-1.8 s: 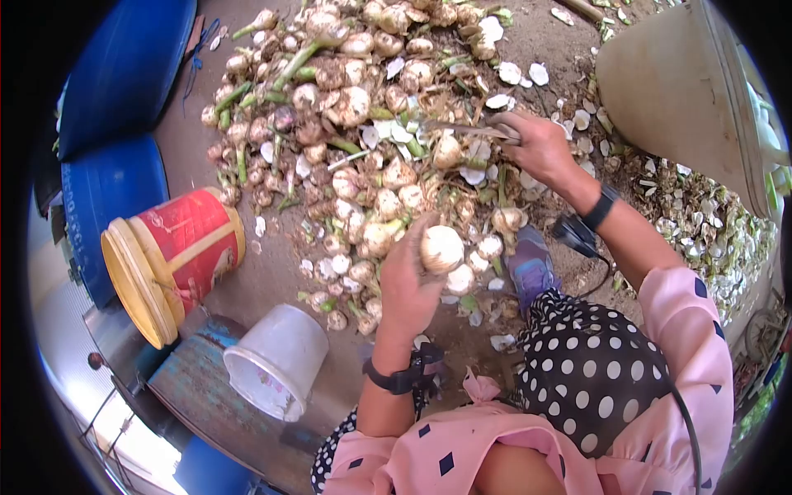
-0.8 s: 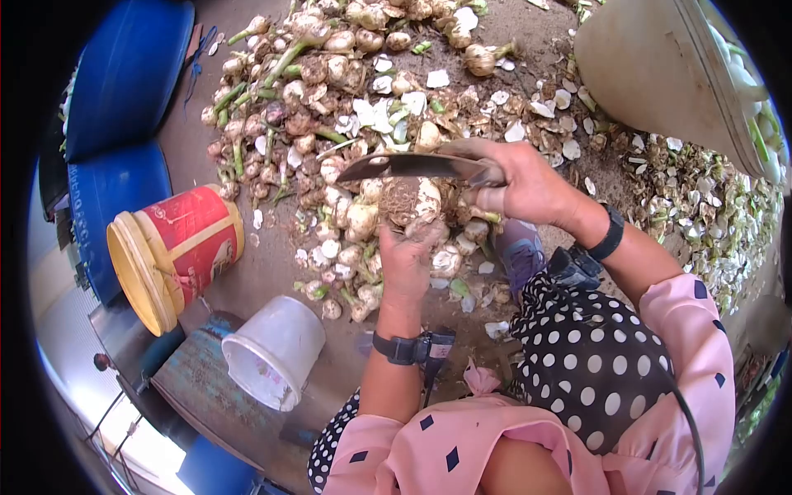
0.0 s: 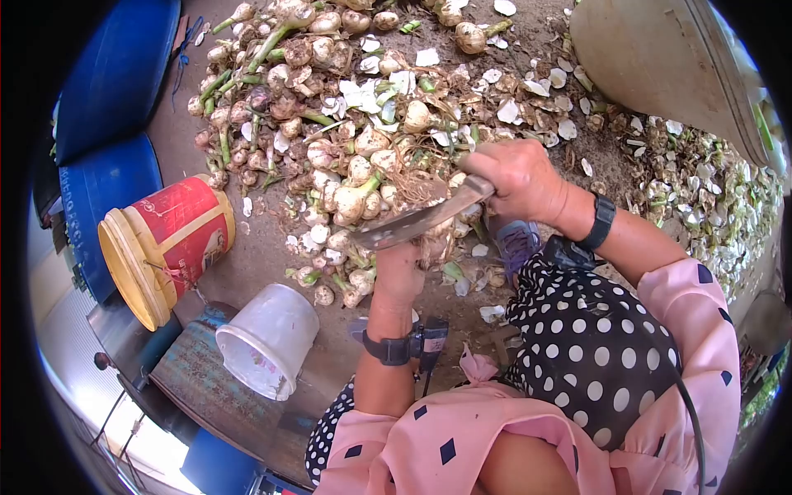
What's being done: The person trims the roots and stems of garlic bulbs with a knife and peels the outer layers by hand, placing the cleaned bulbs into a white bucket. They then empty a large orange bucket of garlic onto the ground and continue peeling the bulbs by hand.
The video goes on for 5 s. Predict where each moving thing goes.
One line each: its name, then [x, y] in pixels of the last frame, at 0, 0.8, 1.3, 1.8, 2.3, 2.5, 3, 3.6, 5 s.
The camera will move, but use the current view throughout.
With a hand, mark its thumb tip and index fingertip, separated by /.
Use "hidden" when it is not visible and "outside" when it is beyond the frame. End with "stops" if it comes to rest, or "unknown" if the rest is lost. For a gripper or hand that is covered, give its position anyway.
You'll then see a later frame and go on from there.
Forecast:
curved knife: [423, 218] [415, 176] [431, 48] [383, 203] [464, 136] [449, 91] [417, 149] [342, 77] [390, 174]
garlic bulb with muddy roots: [416, 200] [428, 196] [396, 151] hidden hidden hidden hidden hidden hidden
garlic bulb with short stem: [470, 37] [470, 37] [468, 35] [383, 197] [392, 261] [439, 196] [394, 224] [392, 179] hidden
dirty garlic bulb: hidden hidden hidden hidden hidden hidden hidden [382, 91] [390, 197]
left hand: [430, 244]/[441, 231] [440, 198]/[436, 190] [429, 204]/[402, 165] [404, 219]/[390, 195] [386, 260]/[382, 213] [405, 207]/[382, 151] [415, 216]/[405, 199] [390, 175]/[347, 147] [406, 188]/[402, 176]
right hand: [481, 179]/[473, 169] [475, 167]/[470, 160] [472, 47]/[456, 20] [447, 180]/[432, 162] [472, 146]/[472, 142] [448, 158]/[434, 150] [452, 142]/[450, 142] [378, 91]/[365, 75] [457, 147]/[450, 144]

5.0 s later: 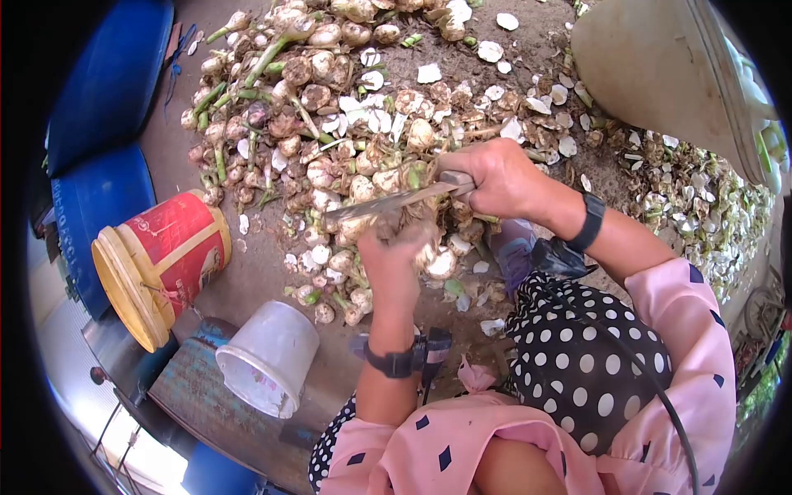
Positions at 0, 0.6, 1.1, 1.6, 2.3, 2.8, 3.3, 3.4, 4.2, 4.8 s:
curved knife: [398, 200] [383, 47] [381, 251] [441, 104] [433, 116] outside [391, 235] [395, 249] [439, 118] [483, 103]
dirty garlic bulb: [401, 225] [441, 188] hidden hidden hidden hidden hidden hidden hidden hidden
small garlic bulb: hidden hidden [388, 226] [425, 233] [417, 213] hidden hidden hidden hidden hidden
garlic bulb with thin stem: hidden hidden hidden hidden hidden [442, 15] [396, 211] [403, 220] [428, 224] [401, 235]
left hand: [418, 217]/[412, 203] [412, 196]/[392, 166] [405, 242]/[406, 234] [420, 245]/[401, 197] [440, 219]/[433, 193] [407, 219]/[388, 182] [417, 242]/[412, 220] [421, 254]/[426, 234] [415, 226]/[380, 183] [419, 237]/[410, 209]
right hand: [466, 173]/[460, 170] [415, 42]/[420, 42] [445, 219]/[430, 208] [456, 183]/[452, 175] [472, 118]/[466, 108] [462, 19]/[460, 13] [454, 217]/[445, 208] [464, 221]/[457, 212] [444, 211]/[435, 200] [491, 120]/[487, 110]

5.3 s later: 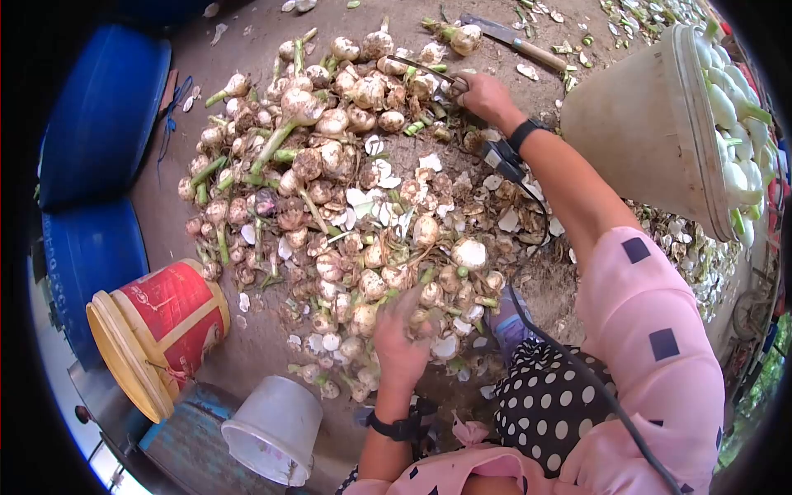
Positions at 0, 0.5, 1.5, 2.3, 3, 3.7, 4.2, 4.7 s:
curved knife: [427, 69] [421, 346] [466, 238] [407, 308] [289, 221] [425, 257] [410, 341] [407, 361]
garlic bulb with green stem: [448, 90] [414, 319] [453, 334] [429, 349] hidden hidden hidden hidden
left hand: [432, 321]/[414, 287] [438, 341]/[431, 318] [433, 341]/[404, 310] [422, 329]/[418, 319] [354, 307]/[360, 287] [430, 331]/[415, 312] [423, 339]/[414, 327] [404, 359]/[393, 328]
right hand: [461, 98]/[453, 82] [468, 319]/[447, 299] [463, 316]/[451, 304] [459, 301]/[446, 292] [338, 218]/[326, 199] [458, 302]/[449, 289] [467, 312]/[463, 308] [454, 308]/[457, 307]

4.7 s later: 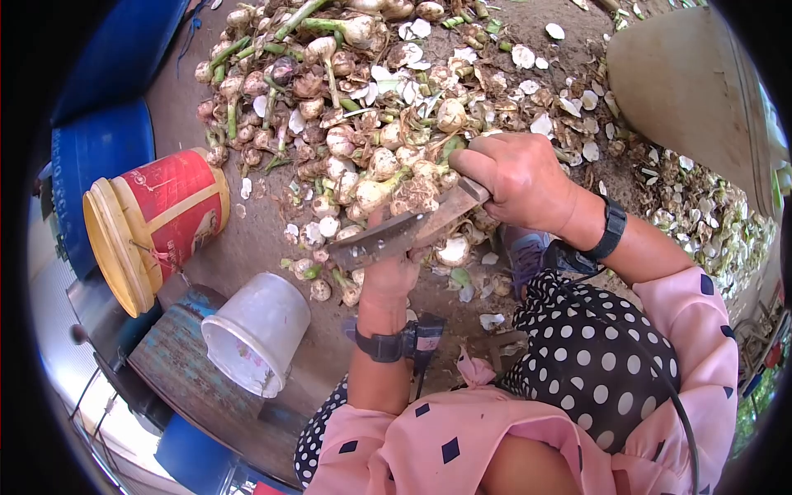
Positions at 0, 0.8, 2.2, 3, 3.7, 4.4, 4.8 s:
curved knife: [408, 230] [338, 13] [404, 222] [487, 129] outside [417, 217] [426, 237]
garlic bulb with green stalk: [364, 31] [377, 40] [413, 187] [406, 255] hidden hidden hidden
large garlic bulb with long thick stalk: outside outside hidden hidden outside [411, 192] [424, 201]
left hand: [405, 233]/[399, 194] [386, 181]/[362, 147] [425, 225]/[436, 205] [392, 243]/[387, 209] [444, 217]/[434, 174] [439, 229]/[425, 201] [440, 239]/[447, 218]
right hand: [475, 175]/[479, 170] [361, 58]/[367, 40] [479, 189]/[479, 181] [515, 135]/[511, 126] outside [491, 189]/[492, 188] [502, 206]/[499, 191]

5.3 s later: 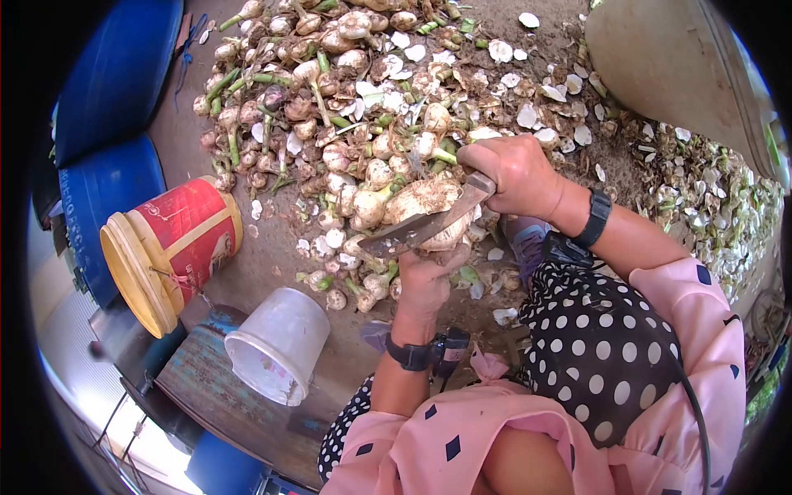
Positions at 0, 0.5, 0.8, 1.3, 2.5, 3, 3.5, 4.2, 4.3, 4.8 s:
curved knife: [428, 224] [485, 86] [406, 161] outside [477, 85] [404, 182] [353, 88] [374, 19] [362, 54] [347, 84]
large garlic bulb with long thick stalk: [428, 213] [447, 196] [436, 231] [422, 187] stops
round garlic bulb: hidden hidden hidden outside [416, 244] [416, 212] [393, 177] hidden hidden hidden
pale garlic bulb: hidden hidden hidden hidden [376, 75] [376, 75] [358, 63] [370, 90] [370, 89] [384, 76]
left hand: [455, 254]/[447, 217] [400, 195]/[347, 166] [425, 210]/[416, 181] [430, 181]/[417, 148] [411, 267]/[391, 211] [393, 198]/[405, 181] [433, 187]/[407, 142] [379, 190]/[343, 161] [388, 190]/[349, 159] [388, 202]/[362, 176]
right hand: [477, 178]/[472, 162] [468, 161]/[448, 151] [458, 180]/[448, 169] [393, 10]/outside [503, 117]/[498, 111] [457, 178]/[438, 169] [392, 86]/[386, 65] [392, 72]/[386, 63] [401, 92]/[397, 76] [392, 84]/[371, 67]

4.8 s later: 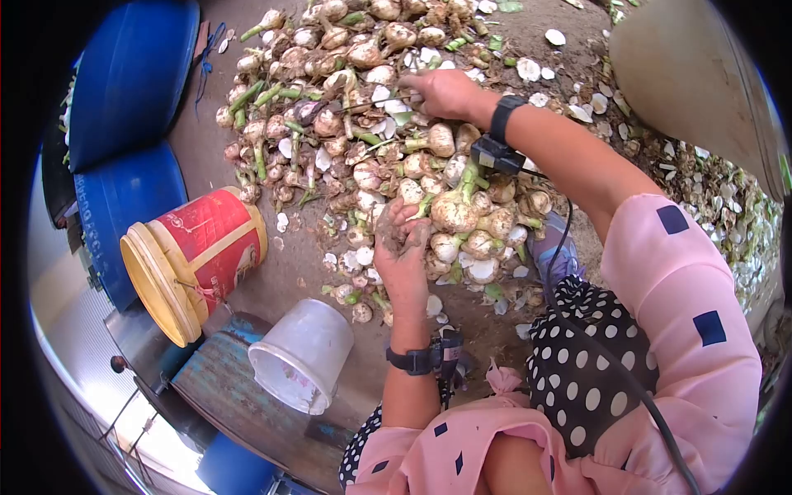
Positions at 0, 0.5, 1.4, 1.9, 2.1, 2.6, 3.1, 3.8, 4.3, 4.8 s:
curved knife: [377, 103] [384, 205] [435, 278] [434, 192] [429, 204] outside outside [488, 135] [461, 282] [444, 265]
pale garlic bulb: [418, 99] [401, 228] [437, 254] [447, 297] [449, 290] hidden hidden hidden hidden hidden
large garlic bulb with green stem: hidden hidden hidden hidden hidden outside outside [426, 269] [392, 239] [446, 236]
left hand: [424, 227]/[397, 200] [427, 231]/[403, 204] [383, 262]/[414, 234] [466, 296]/[443, 251] [465, 290]/[445, 254] [417, 246]/[400, 209] [410, 231]/[386, 197] [451, 267]/[435, 238] [435, 248]/[424, 214] [462, 277]/[479, 255]
right hand: [423, 103]/[401, 85] [446, 223]/[435, 199] [492, 216]/[483, 211] [489, 222]/[479, 211] [491, 218]/[479, 201] outside [482, 27]/[472, 8] [505, 202]/[494, 187] [495, 249]/[485, 238] [506, 223]/[506, 218]

